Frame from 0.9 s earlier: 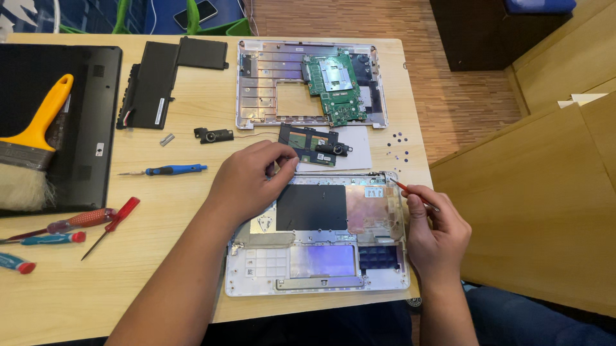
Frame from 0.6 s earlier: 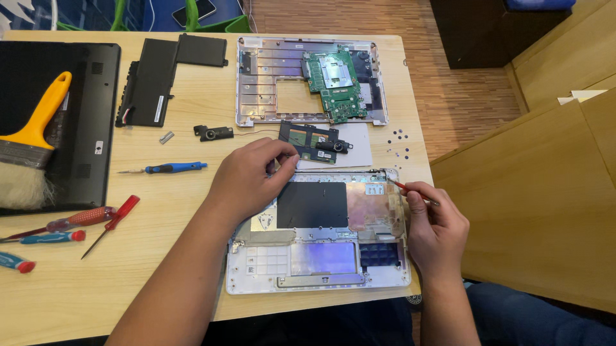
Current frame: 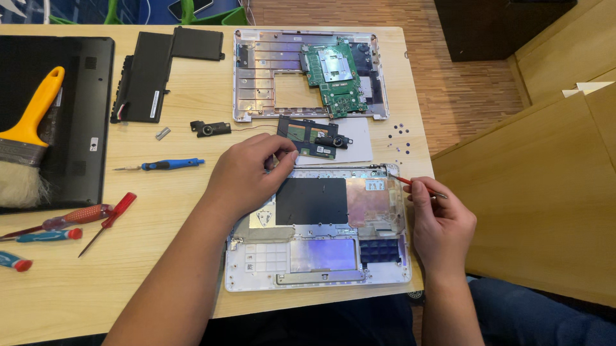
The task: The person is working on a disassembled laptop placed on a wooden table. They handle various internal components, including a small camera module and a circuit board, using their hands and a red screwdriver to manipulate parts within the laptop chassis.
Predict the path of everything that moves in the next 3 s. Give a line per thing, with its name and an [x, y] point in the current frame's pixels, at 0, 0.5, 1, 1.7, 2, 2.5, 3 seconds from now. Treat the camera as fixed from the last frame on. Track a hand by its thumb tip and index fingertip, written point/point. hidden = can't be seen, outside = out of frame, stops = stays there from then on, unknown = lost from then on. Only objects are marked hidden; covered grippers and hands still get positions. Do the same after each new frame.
right hand: [417, 183]/[414, 180] [410, 183]/[411, 181] [399, 186]/[403, 180] [398, 185]/[403, 180] [400, 186]/[404, 178] [395, 187]/[399, 179] [404, 185]/[406, 180]

